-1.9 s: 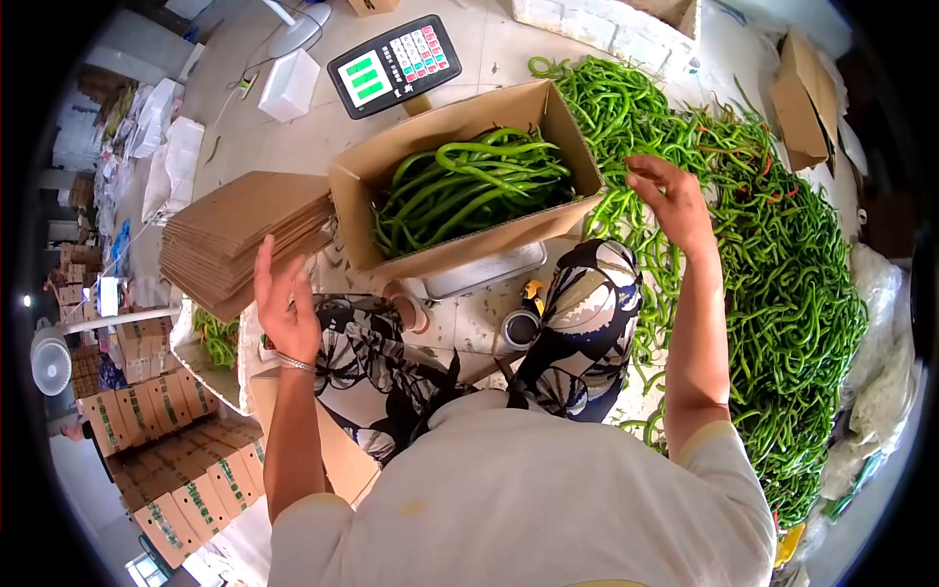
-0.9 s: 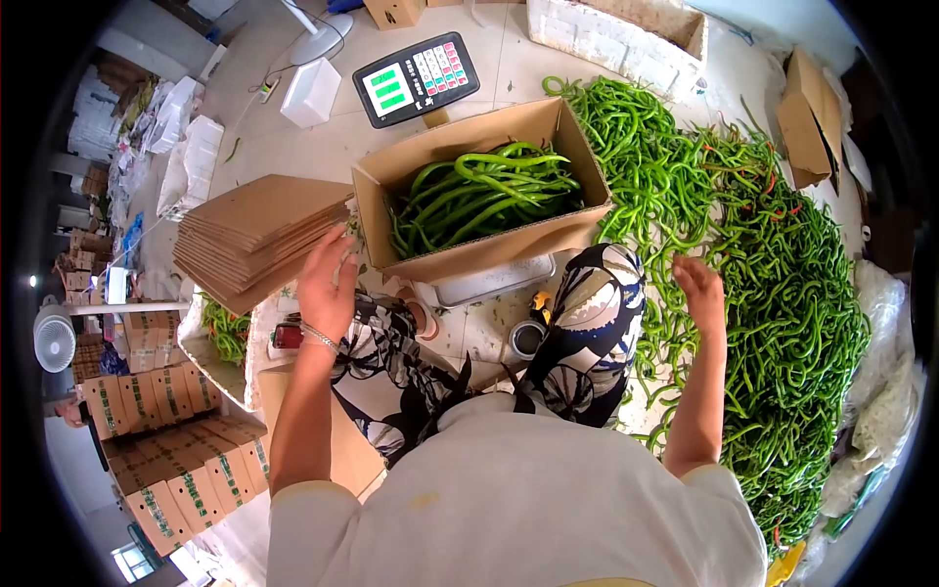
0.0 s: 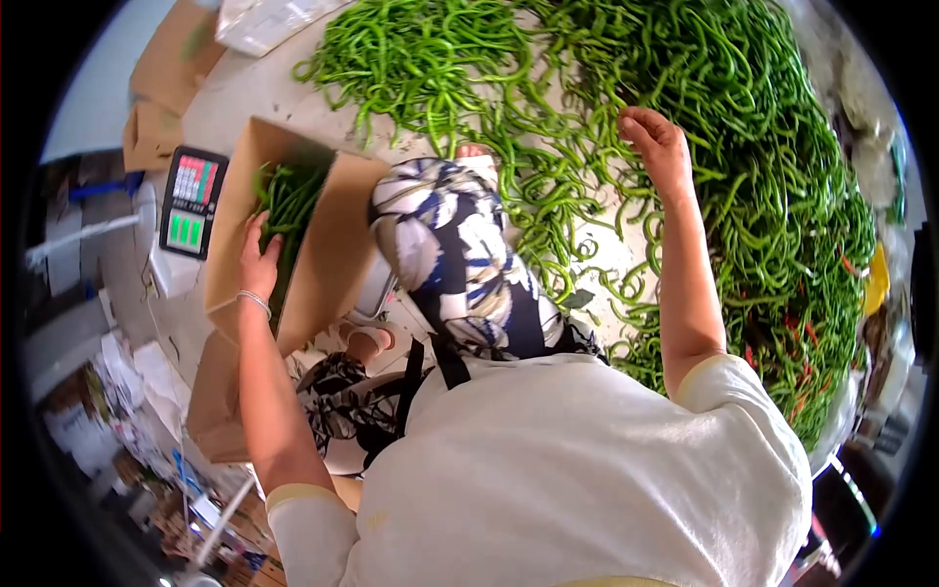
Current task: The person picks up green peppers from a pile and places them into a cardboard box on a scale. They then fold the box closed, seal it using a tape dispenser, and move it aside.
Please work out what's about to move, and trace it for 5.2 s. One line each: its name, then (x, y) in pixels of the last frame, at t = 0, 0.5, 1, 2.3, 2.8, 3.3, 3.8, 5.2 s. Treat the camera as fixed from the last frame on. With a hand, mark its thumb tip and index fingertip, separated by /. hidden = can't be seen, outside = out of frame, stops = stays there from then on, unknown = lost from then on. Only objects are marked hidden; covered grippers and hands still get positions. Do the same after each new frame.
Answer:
few curved green peppers: hidden hidden hidden (472, 86) (503, 104) (498, 111) (497, 109) hidden
left hand: (275, 238)/(266, 214) (284, 213)/(276, 188) (411, 177)/(410, 155) (473, 40)/(475, 45) (499, 44)/(506, 50) (496, 52)/(503, 54) (497, 50)/(503, 52) (490, 45)/(493, 48)
right hand: (626, 121)/(623, 114) (579, 183)/(579, 179) (530, 171)/(525, 163) (570, 223)/(568, 219) (545, 278)/(550, 233) (542, 265)/(514, 236) (532, 258)/(502, 237) (580, 233)/(578, 219)

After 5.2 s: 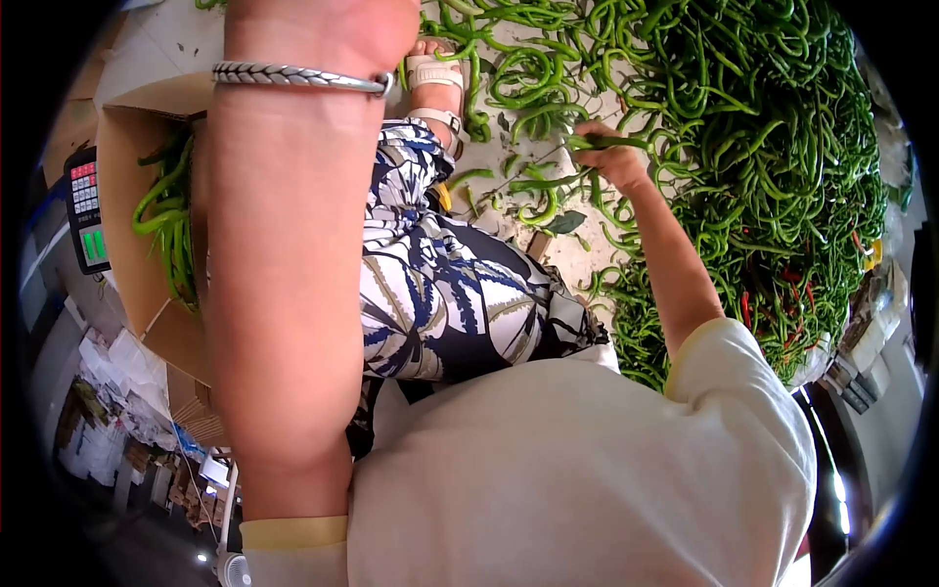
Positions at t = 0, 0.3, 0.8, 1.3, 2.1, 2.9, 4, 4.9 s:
few curved green peppers: hidden hidden outside outside outside outside outside (269, 510)
handful of green peppers: hidden hidden (537, 175) (546, 118) (539, 120) (531, 106) (632, 122) (241, 544)
right hand: (576, 157)/(573, 138) (574, 165)/(574, 151) (549, 192)/(554, 171) (534, 133)/(553, 125) (529, 137)/(545, 128) (507, 125)/(552, 121) (622, 92)/(611, 68) (233, 562)/(218, 539)

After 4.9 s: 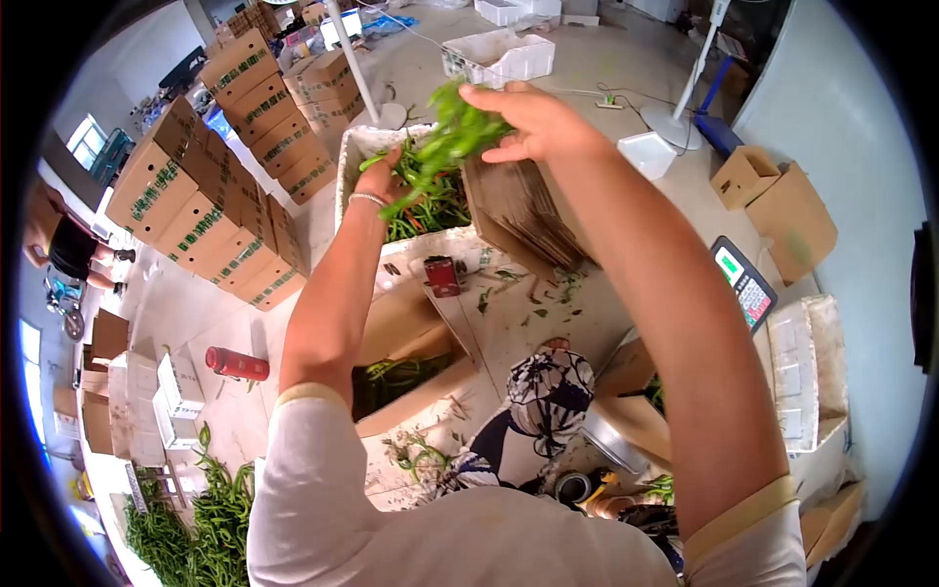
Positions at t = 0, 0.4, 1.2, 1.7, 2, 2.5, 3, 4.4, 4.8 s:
bunch of curly green peppers: hidden hidden (629, 549) (629, 549) (629, 549) hidden hidden (669, 574) hidden
left hand: (396, 148)/(403, 158) (382, 199)/(388, 198) (763, 556)/(764, 553) (760, 552)/(758, 549) (762, 563)/(760, 558) (745, 568)/(749, 566) (751, 563)/(753, 562) (767, 552)/(765, 550) (765, 558)/(762, 557)
right hand: (460, 90)/(485, 102) (713, 323)/(707, 312) outside (601, 548)/(606, 547) (603, 523)/(606, 526) (631, 562)/(628, 569) (628, 546)/(626, 554) outside/(658, 586) (611, 566)/(613, 557)

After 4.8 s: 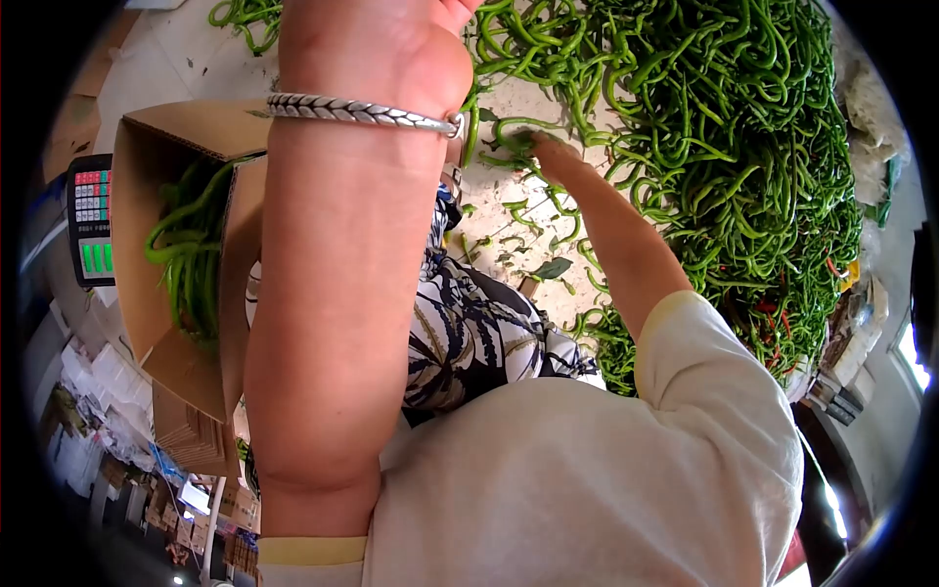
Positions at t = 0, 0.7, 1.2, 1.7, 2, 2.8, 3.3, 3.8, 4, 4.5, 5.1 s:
right hand: (550, 160)/(536, 150) (553, 191)/(544, 189) (514, 164)/(501, 153) (456, 252)/(444, 246) (513, 235)/(502, 227) (555, 210)/(552, 194) (553, 193)/(558, 183) (560, 166)/(570, 168) (543, 170)/(554, 171) (615, 173)/(614, 157) (586, 264)/(584, 249)

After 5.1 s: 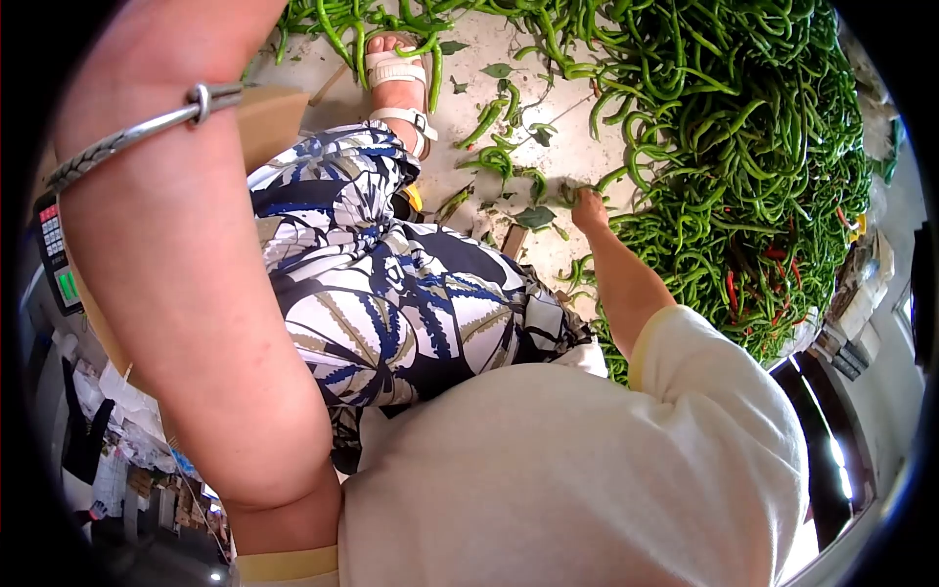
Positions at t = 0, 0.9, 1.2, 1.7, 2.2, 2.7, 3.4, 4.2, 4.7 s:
handful of pepper scraps and leaves: (499, 144) (499, 144) (499, 144) (497, 139) (495, 135) (476, 116) (329, 80) hidden hidden
right hand: (578, 207)/(576, 191) (553, 120)/(574, 115) (553, 135)/(556, 134) (494, 171)/(539, 125) (517, 162)/(523, 146) (502, 149)/(467, 97) (493, 129)/(490, 117) unknown

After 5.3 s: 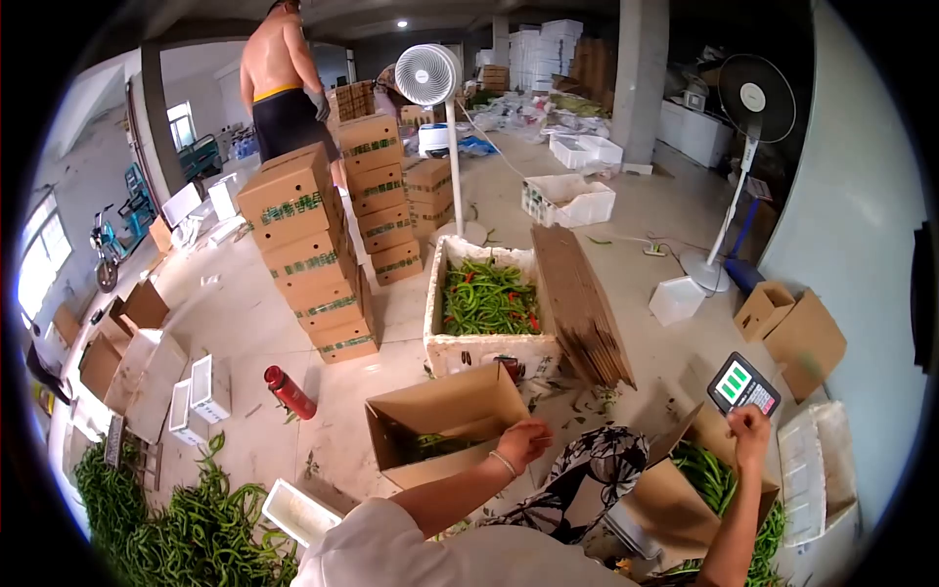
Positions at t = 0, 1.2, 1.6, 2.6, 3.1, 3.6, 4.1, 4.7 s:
left hand: (537, 427)/(540, 422) (647, 417)/(663, 397) (635, 405)/(641, 386) (664, 438)/(666, 423) (708, 447)/(716, 433) (693, 515)/(724, 517) (686, 510)/(716, 517) (677, 496)/(697, 497)
right hand: (732, 416)/(734, 417) (806, 536)/(827, 522) (810, 522)/(805, 524) (742, 531)/(741, 532) (748, 536)/(751, 540) (780, 521)/(779, 522) (790, 528)/(791, 529) (795, 506)/(792, 509)

